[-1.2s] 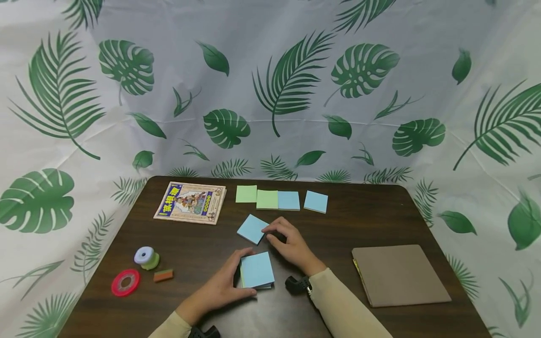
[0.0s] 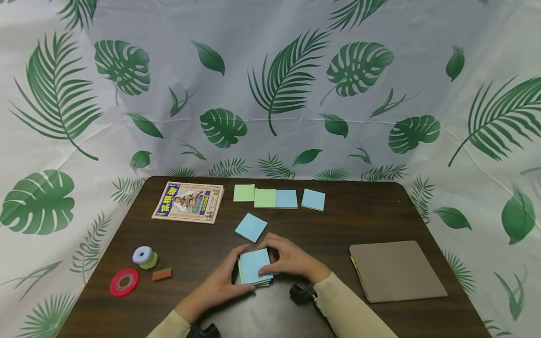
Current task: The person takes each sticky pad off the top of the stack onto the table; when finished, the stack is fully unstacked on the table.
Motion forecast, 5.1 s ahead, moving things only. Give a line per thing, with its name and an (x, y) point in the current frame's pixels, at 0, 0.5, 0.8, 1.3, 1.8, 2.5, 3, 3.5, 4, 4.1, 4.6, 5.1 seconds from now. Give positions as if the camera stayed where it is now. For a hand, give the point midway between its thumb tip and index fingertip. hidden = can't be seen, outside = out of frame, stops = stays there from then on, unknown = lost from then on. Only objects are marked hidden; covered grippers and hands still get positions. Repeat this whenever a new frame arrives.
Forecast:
blue sticky note pad: (255, 266) (258, 263) (260, 257) (265, 235) (280, 218) (273, 220) stops
right hand: (259, 263) (261, 259) (264, 252) (273, 235) (288, 221) (278, 224) (276, 227) (277, 225) (264, 244) (262, 248) (259, 266) (258, 263)

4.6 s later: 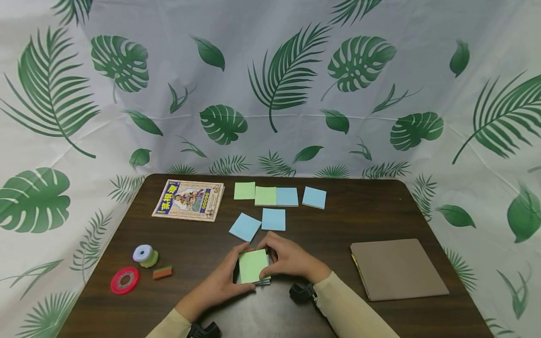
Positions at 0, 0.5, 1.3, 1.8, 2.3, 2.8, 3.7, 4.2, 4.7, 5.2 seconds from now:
green sticky note pad: (254, 266) (255, 264) (259, 251) (265, 239) (286, 220) (301, 215) stops
right hand: (260, 264) (259, 261) (265, 245) (273, 230) (291, 215) (305, 213) (299, 215) (271, 239) (259, 266) (260, 265)

